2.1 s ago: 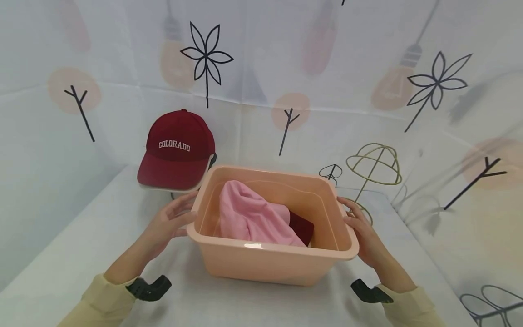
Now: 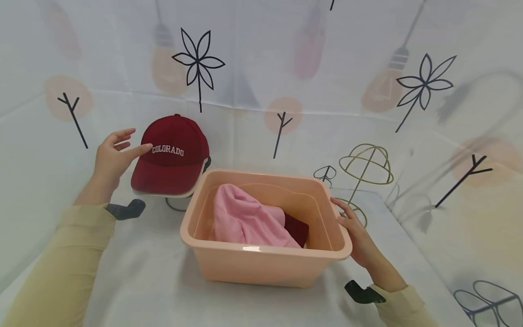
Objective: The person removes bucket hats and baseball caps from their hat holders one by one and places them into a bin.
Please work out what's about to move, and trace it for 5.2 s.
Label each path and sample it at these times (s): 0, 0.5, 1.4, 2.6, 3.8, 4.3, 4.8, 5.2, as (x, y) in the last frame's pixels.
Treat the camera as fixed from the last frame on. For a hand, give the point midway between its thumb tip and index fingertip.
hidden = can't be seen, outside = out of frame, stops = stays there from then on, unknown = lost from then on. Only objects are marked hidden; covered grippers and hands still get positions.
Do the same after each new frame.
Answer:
red COLORADO baseball cap: (171, 154) (171, 154) (175, 154) (178, 154) (173, 138) (170, 123) (176, 116) (199, 119)
left hand: (147, 135) (161, 138) (168, 142) (174, 142) (170, 127) (165, 111) (170, 104) (191, 109)

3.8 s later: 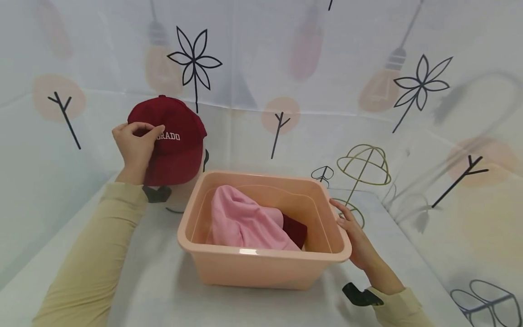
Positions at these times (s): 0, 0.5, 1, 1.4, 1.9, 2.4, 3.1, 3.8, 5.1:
red COLORADO baseball cap: (169, 139) (167, 123) (173, 116) (197, 119) (228, 136) (250, 157) (279, 200) (273, 218) (265, 224)
left hand: (166, 127) (161, 111) (167, 104) (188, 109) (219, 128) (243, 152) (278, 189) (283, 205) (261, 215)

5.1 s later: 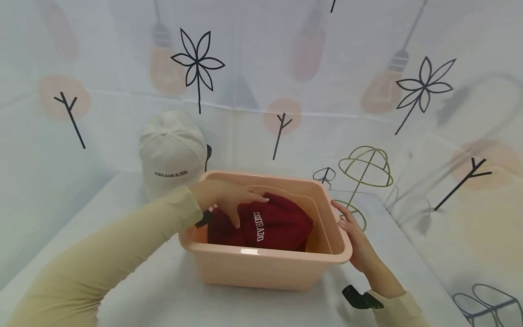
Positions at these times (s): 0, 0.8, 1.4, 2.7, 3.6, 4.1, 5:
white COLORADO baseball cap: (172, 155) (172, 155) (172, 155) (172, 155) (171, 162) (169, 158) (167, 143)
left hand: (262, 215) (236, 186) (212, 168) (155, 148) (157, 151) (152, 144) (153, 125)

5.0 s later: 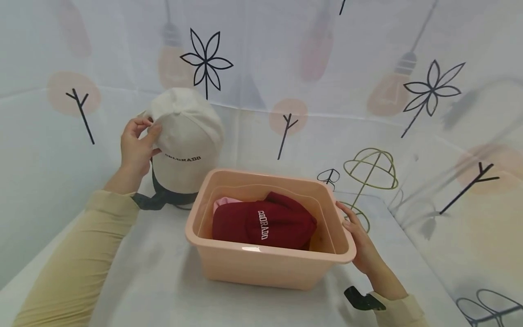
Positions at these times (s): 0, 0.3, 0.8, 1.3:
white COLORADO baseball cap: (186, 140) (192, 135) (204, 124) (216, 119)
left hand: (163, 123) (172, 121) (180, 113) (182, 103)

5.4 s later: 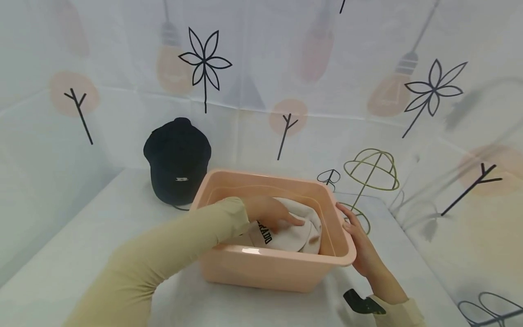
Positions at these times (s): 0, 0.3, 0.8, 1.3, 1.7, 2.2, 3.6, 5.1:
white COLORADO baseball cap: (282, 228) (280, 226) (270, 223) stops
left hand: (300, 230) (294, 226) (275, 216) (257, 187) (230, 168) (193, 159) (170, 150) (158, 130)

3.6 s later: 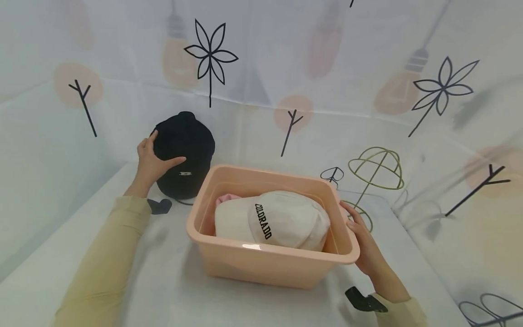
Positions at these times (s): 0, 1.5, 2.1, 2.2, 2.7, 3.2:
black baseball cap with letter R: (185, 154) (183, 147) (194, 126) (195, 123) (200, 115) hidden
left hand: (174, 145) (163, 125) (168, 97) (169, 94) (171, 84) unknown

